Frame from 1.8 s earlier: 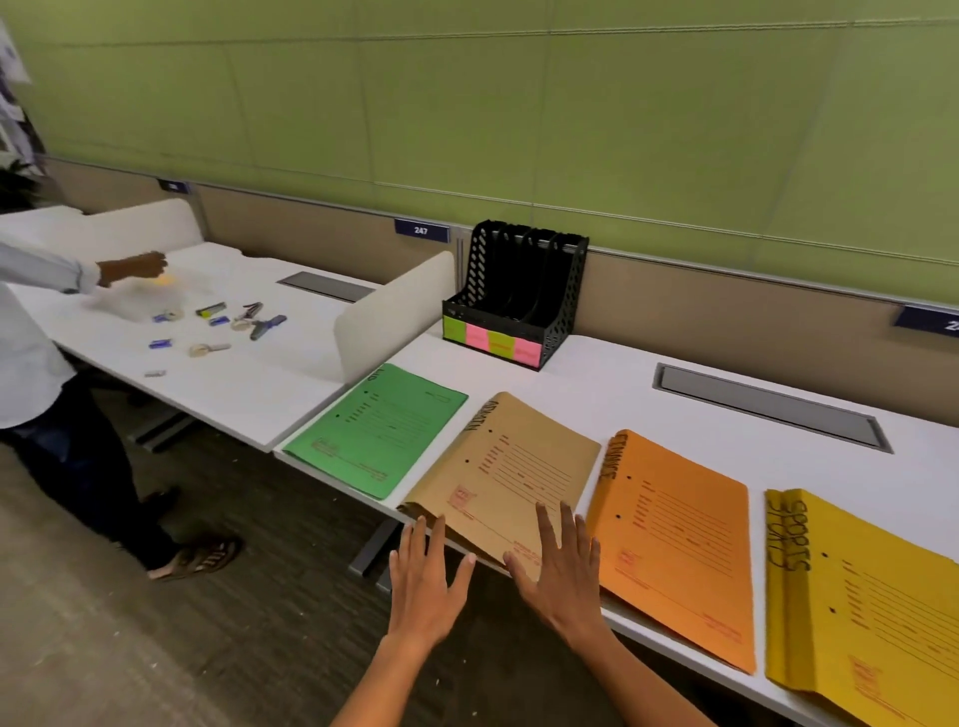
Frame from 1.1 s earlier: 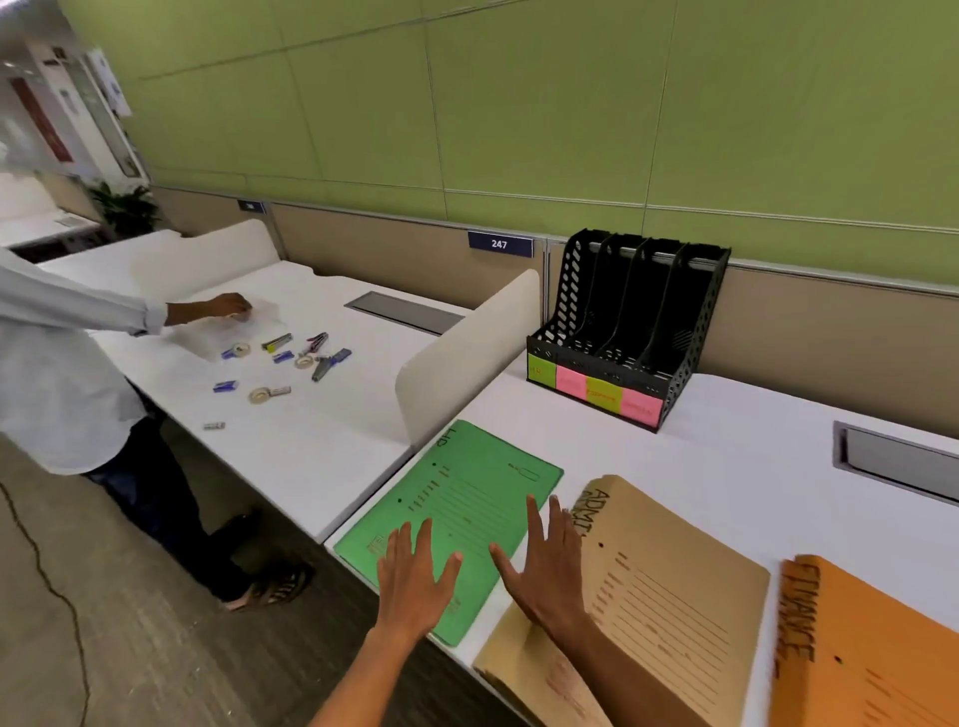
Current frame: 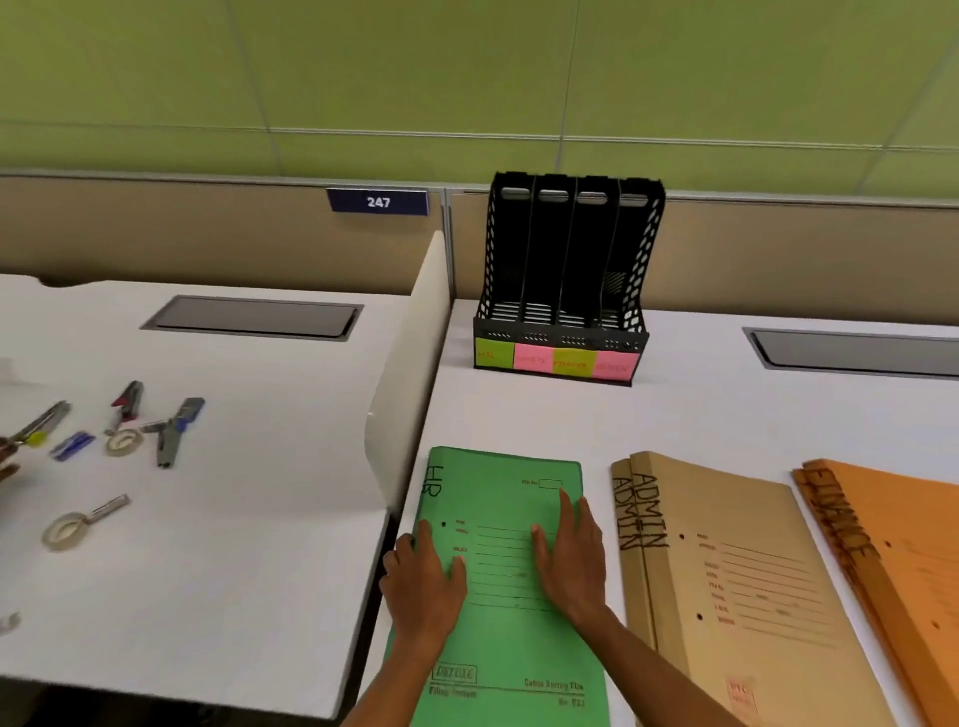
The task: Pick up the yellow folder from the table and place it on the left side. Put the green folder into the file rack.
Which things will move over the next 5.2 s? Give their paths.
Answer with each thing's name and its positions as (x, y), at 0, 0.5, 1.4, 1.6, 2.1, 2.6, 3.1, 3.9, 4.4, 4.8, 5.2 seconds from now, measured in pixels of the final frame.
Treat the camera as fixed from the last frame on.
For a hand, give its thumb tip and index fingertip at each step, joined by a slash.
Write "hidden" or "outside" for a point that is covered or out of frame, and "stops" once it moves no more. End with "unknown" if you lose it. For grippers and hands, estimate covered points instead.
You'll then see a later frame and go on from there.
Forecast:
light green HR folder: (499, 588) (508, 590) (533, 462) (561, 456) (534, 327) (501, 262) (489, 257) (514, 181) (518, 166) (528, 136) (510, 172)
left hand: (458, 558)/(425, 526) (471, 555)/(436, 522) (510, 436)/(484, 430) (531, 423)/(510, 424) (510, 335)/(507, 341) (498, 290)/(493, 286) (486, 267)/(481, 251) (510, 337)/(490, 305) (484, 342)/(474, 310) stops
right hand: (537, 525)/(567, 492) (534, 510)/(573, 489) (553, 436)/(584, 387) (542, 368)/(580, 292) (498, 256)/(509, 202) (470, 222)/(498, 194) (461, 173)/(479, 148) (511, 52)/(535, 29) (516, 58)/(536, 34) outside (502, 34)/(521, 15)

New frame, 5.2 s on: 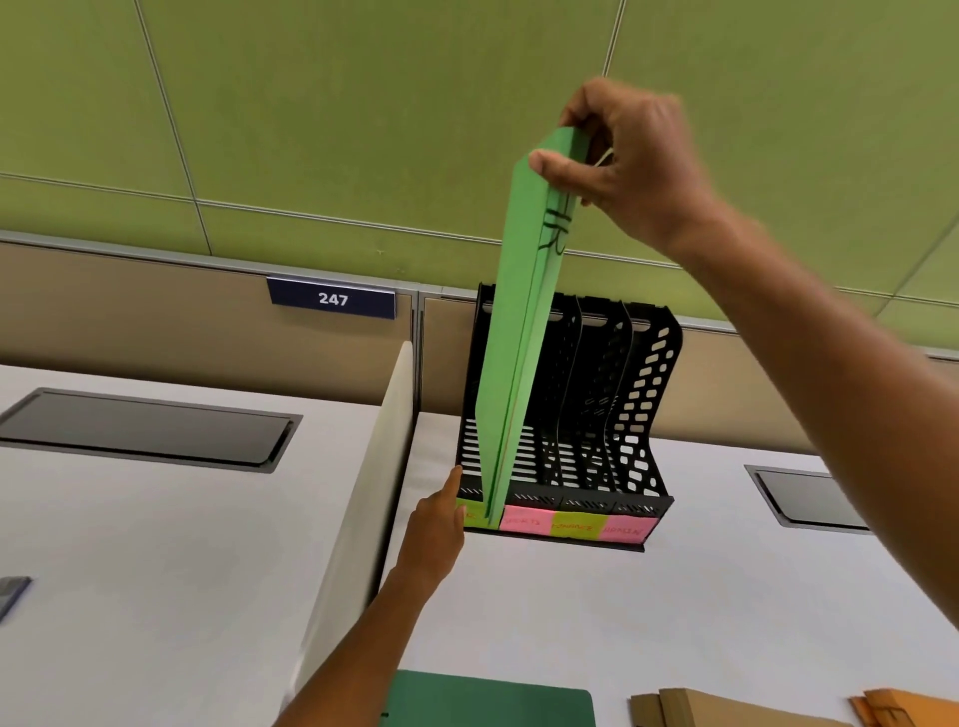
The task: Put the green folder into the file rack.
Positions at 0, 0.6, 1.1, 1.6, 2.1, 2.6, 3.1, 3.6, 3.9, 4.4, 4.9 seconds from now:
light green HR folder: (523, 322) (488, 331) (498, 333) (474, 388) (474, 379) stops
dark green HR folder: (491, 705) (491, 705) (491, 705) (491, 705) (491, 705) (491, 705) (491, 705) (491, 705) outside outside (519, 579)
left hand: (459, 504)/(455, 463) (447, 517)/(448, 460) (453, 516)/(447, 460) (462, 525)/(452, 461) (456, 562)/(425, 495) (426, 695)/(401, 614) outside outside outside outside (588, 689)/(553, 678)
right hand: (538, 158)/(563, 135) (484, 260)/(508, 227) (491, 265)/(516, 235) (455, 365)/(479, 340) (481, 415)/(510, 356) (525, 664)/(554, 587) outside outside outside outside (609, 592)/(642, 474)

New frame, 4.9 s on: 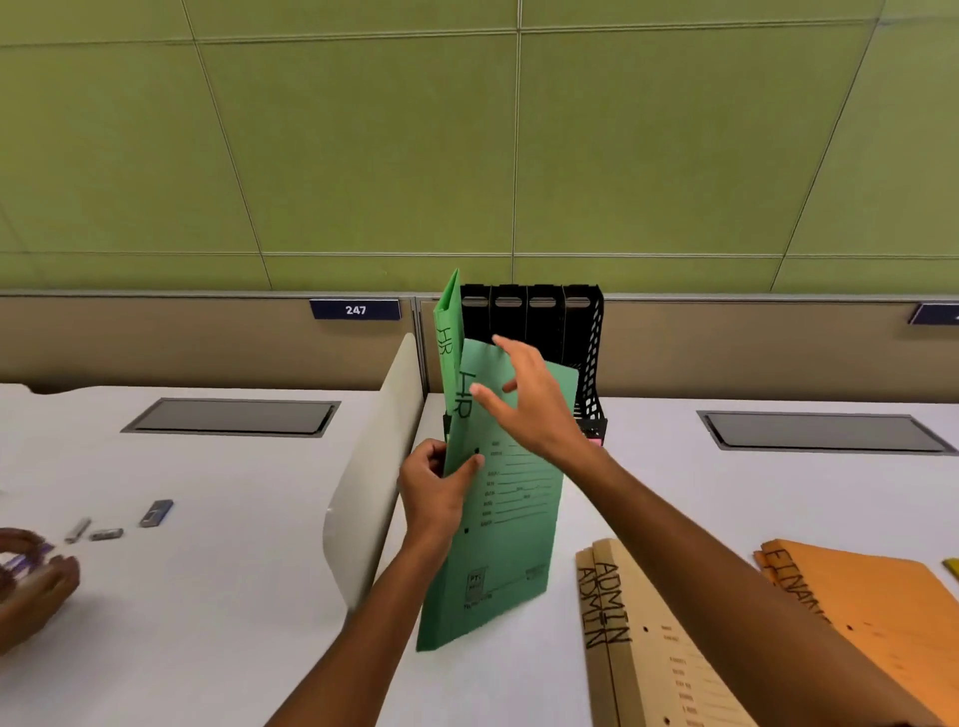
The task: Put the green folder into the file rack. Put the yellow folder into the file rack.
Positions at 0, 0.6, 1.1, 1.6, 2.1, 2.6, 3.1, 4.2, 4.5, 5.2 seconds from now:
dark green HR folder: (502, 495) (478, 394) (488, 426) (497, 393) (483, 314) (481, 293) (476, 325) (468, 344) stops
left hand: (481, 455)/(464, 454) (462, 417)/(453, 422) (481, 406)/(463, 401) (441, 451)/(436, 443) (454, 458)/(445, 419) (452, 448)/(446, 412) (448, 444)/(446, 411) (484, 473)/(465, 448) (518, 509)/(498, 468) (707, 661)/(667, 582)
right hand: (472, 386)/(494, 336) (440, 346)/(464, 321) (453, 353)/(465, 320) (468, 298)/(470, 260) (464, 207)/(464, 170) (467, 235)/(472, 203) (460, 301)/(463, 273) (495, 442)/(517, 401) (539, 503)/(570, 467) (778, 682)/(814, 629)

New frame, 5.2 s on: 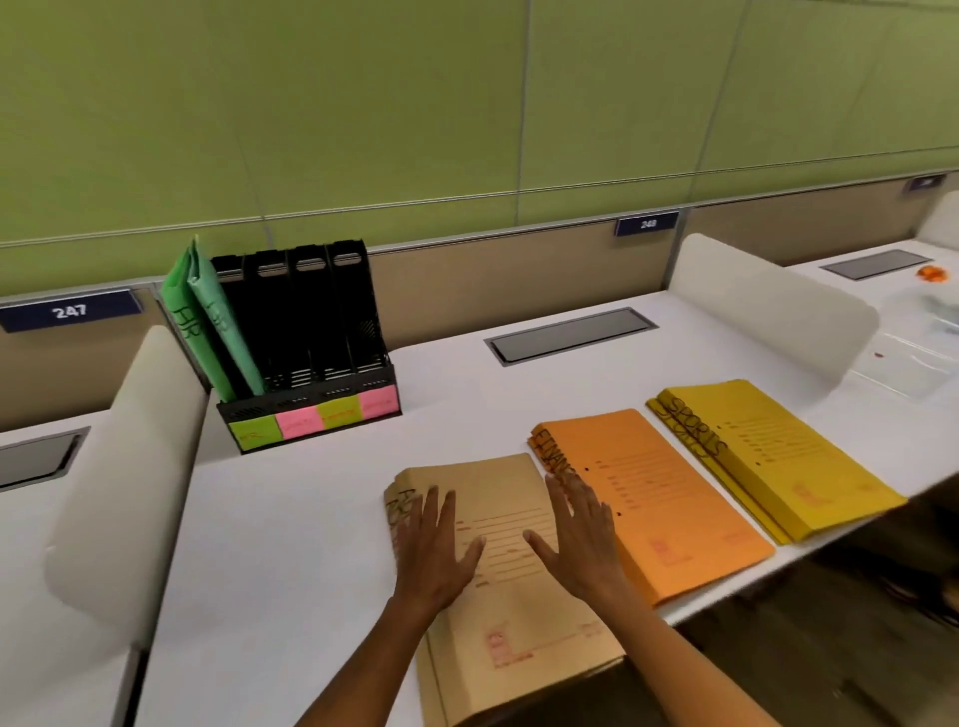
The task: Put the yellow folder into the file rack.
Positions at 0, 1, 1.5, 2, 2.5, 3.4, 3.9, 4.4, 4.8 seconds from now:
yellow SPORTS folder: (779, 453) (779, 453) (779, 453) (779, 453) (739, 485) (667, 458) (532, 458) (384, 462) (308, 404)
left hand: (482, 535)/(448, 486) (710, 468)/(680, 432) (737, 454)/(713, 431) (748, 440)/(723, 429) (778, 431)/(732, 441) (711, 447)/(690, 435) (572, 487)/(554, 473) (398, 492)/(379, 494) (334, 446)/(322, 439)
right hand: (526, 527)/(553, 480) (739, 471)/(769, 444) (777, 446)/(812, 426) (807, 437)/(831, 431) (817, 427)/(828, 430) (739, 413)/(742, 408) (564, 401)/(562, 380) (331, 381)/(322, 312) (250, 315)/(245, 277)

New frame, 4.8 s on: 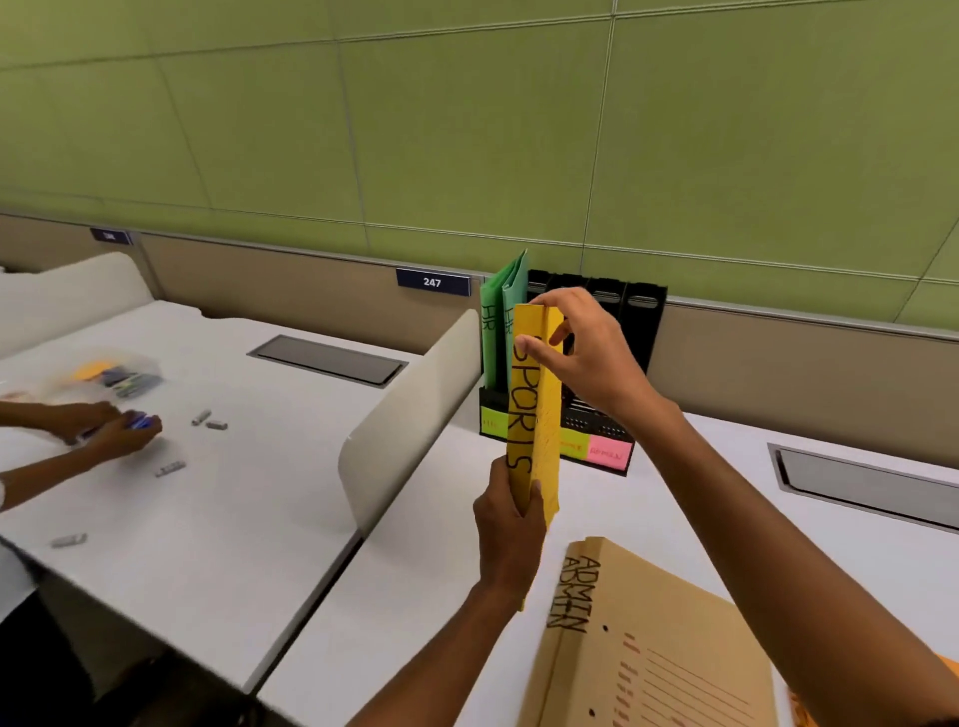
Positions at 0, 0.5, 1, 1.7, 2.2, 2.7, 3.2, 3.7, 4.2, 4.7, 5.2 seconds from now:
yellow SPORTS folder: (535, 427) (547, 414) (548, 380) (538, 318) (550, 277) (550, 307) (539, 330) (561, 332) stops
left hand: (536, 479)/(529, 468) (554, 458)/(537, 434) (520, 436)/(512, 408) (488, 431)/(484, 400) (491, 428)/(495, 393) (486, 433)/(495, 398) (491, 430)/(491, 395) (503, 440)/(498, 402) (525, 494)/(525, 450) (587, 580)/(594, 514) outside/(732, 714)
right hand: (519, 337)/(531, 303) (530, 337)/(538, 318) (532, 299)/(541, 275) (537, 216)/(547, 190) (542, 197)/(559, 174) (538, 262)/(547, 246) (519, 306)/(526, 288) (526, 369)/(555, 332) (534, 474)/(579, 449) (607, 592)/(667, 563) outside

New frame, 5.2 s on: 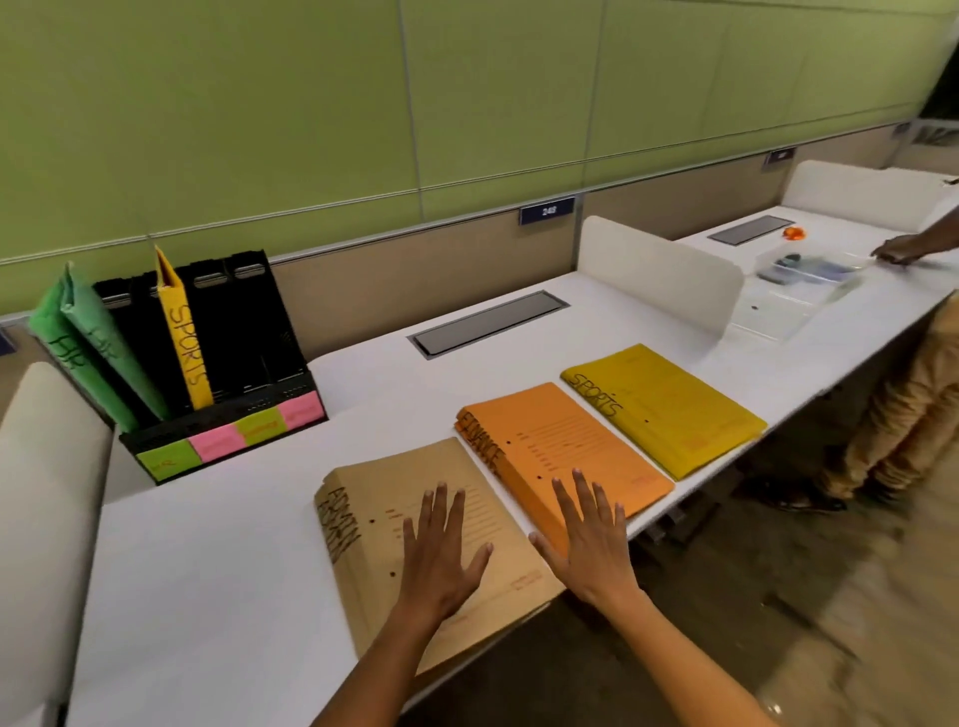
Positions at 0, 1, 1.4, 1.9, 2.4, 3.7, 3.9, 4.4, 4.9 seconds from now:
yellow SPORTS folder: (662, 408) (662, 408) (662, 408) (662, 408) (664, 415) (490, 393) (439, 415) (269, 407) (256, 397)
left hand: (491, 541)/(456, 485) (654, 442)/(627, 408) (652, 431)/(623, 406) (666, 411)/(619, 397) (650, 393)/(607, 403) (512, 404)/(484, 400) (460, 430)/(435, 427) (320, 448)/(291, 437) (302, 423)/(252, 421)
right hand: (535, 532)/(562, 478) (671, 450)/(696, 416) (688, 413)/(708, 391) (708, 389)/(715, 380) (713, 387)/(709, 385) (483, 336)/(475, 289) (406, 340)/(389, 269) (222, 334)/(200, 297) (196, 326)/(196, 308)

